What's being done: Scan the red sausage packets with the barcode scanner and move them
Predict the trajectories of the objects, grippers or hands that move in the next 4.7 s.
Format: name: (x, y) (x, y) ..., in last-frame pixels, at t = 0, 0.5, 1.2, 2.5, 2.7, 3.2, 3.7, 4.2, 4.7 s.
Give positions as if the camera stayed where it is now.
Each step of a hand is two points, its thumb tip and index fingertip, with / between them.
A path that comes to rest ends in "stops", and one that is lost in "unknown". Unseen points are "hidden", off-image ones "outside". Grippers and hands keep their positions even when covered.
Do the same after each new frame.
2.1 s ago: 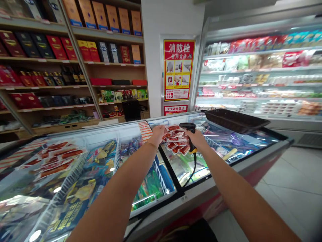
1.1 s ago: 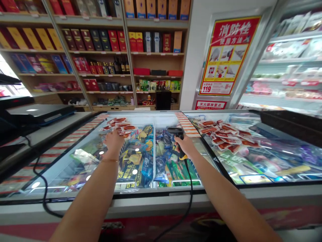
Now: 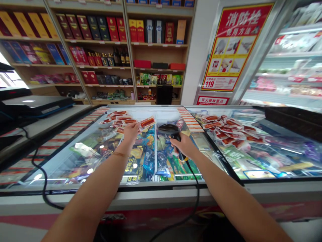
black corded barcode scanner: (173, 134) (166, 137) (182, 131) (209, 123) (188, 124) (182, 132) (179, 132) (168, 135) (165, 137)
red sausage packet: (147, 123) (149, 124) (155, 125) hidden hidden hidden hidden hidden hidden
red sausage packet: hidden hidden (124, 131) (124, 131) (125, 131) (128, 132) (140, 127) (147, 122) (148, 122)
left hand: (140, 124)/(141, 124) (142, 125)/(144, 126) (148, 125)/(148, 125) (156, 117)/(156, 116) (135, 123)/(134, 121) (126, 129)/(120, 130) (134, 129)/(131, 133) (142, 124)/(143, 125) (142, 124)/(143, 126)
right hand: (170, 141)/(171, 140) (164, 147)/(166, 145) (178, 134)/(181, 136) (203, 125)/(206, 128) (183, 127)/(185, 129) (177, 134)/(179, 134) (175, 136)/(177, 135) (166, 143)/(168, 142) (164, 146)/(166, 144)

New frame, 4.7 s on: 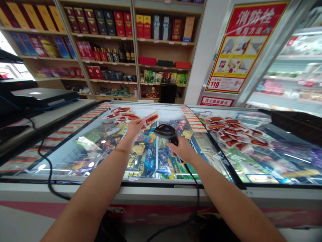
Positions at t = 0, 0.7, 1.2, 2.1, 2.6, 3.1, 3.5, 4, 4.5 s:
black corded barcode scanner: (169, 134) (219, 122) (269, 123) (190, 123) (188, 128) (188, 128) (188, 129) (184, 129) (176, 131)
red sausage packet: (151, 119) (184, 120) hidden hidden hidden hidden hidden hidden hidden
red sausage packet: (133, 118) (133, 118) (133, 118) (133, 118) (134, 118) (138, 121) (141, 124) (148, 119) (153, 117)
left hand: (145, 121)/(146, 123) (176, 121)/(175, 123) unknown
right hand: (167, 144)/(169, 142) (213, 125)/(216, 128) (260, 125)/(262, 127) (186, 125)/(188, 126) (184, 131)/(186, 131) (183, 132)/(185, 132) (183, 132)/(185, 132) (180, 135)/(181, 135) (174, 141)/(176, 138)

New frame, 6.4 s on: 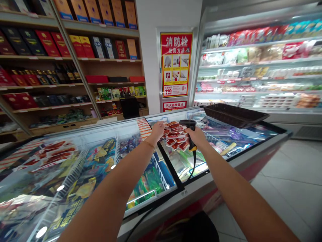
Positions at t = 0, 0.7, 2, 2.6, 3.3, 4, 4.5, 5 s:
black corded barcode scanner: (190, 128) (133, 143) (128, 152) (126, 153) (125, 153) (113, 157) (102, 169) (103, 169)
red sausage packet: hidden hidden hidden (82, 166) (79, 174) (87, 150) (89, 149) (89, 148)
left hand: (163, 125)/(164, 123) (73, 161)/(63, 157) unknown
right hand: (184, 130)/(186, 132) (129, 146)/(132, 147) (123, 158)/(128, 157) (122, 160)/(125, 158) (121, 161)/(125, 159) (111, 169)/(116, 166) (100, 183)/(104, 179) (101, 181)/(106, 178)

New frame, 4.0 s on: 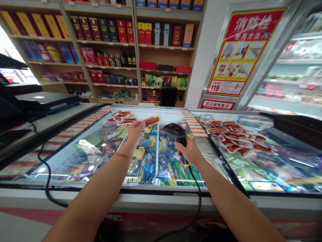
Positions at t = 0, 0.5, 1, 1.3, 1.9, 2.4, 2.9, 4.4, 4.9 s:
black corded barcode scanner: (178, 134) (169, 140) (170, 140) (171, 138) (248, 127) (242, 129) (185, 129) (183, 133) (175, 136)
red sausage packet: (152, 121) (152, 121) (152, 120) (152, 121) (216, 118) hidden hidden hidden hidden
left hand: (147, 121)/(144, 124) (146, 122)/(145, 122) (146, 122)/(146, 122) (147, 124)/(146, 124) (211, 119)/(208, 119) (205, 119)/(203, 118) (134, 123)/(128, 118) (145, 130)/(146, 130) (146, 126)/(147, 126)
right hand: (175, 143)/(177, 143) (167, 151)/(169, 149) (168, 150)/(170, 149) (170, 147)/(172, 146) (240, 128)/(242, 132) (234, 131)/(237, 134) (181, 131)/(183, 132) (179, 138)/(182, 138) (173, 144)/(175, 143)

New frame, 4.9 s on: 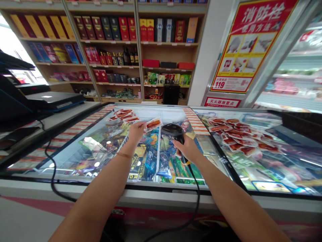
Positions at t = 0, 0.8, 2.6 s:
black corded barcode scanner: (175, 134) (169, 138) (238, 124)
left hand: (146, 124)/(148, 123) (145, 123)/(147, 123) (186, 118)/(185, 116)
right hand: (173, 141)/(175, 141) (168, 148)/(169, 146) (231, 125)/(233, 127)

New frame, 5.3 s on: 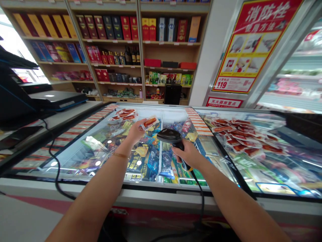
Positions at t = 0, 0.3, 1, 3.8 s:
black corded barcode scanner: (173, 138) (173, 138) (240, 127) (195, 132)
red sausage packet: hidden (149, 123) (193, 120) hidden
right hand: (173, 148)/(173, 147) (173, 149)/(174, 147) (233, 130)/(235, 132) (190, 136)/(191, 136)

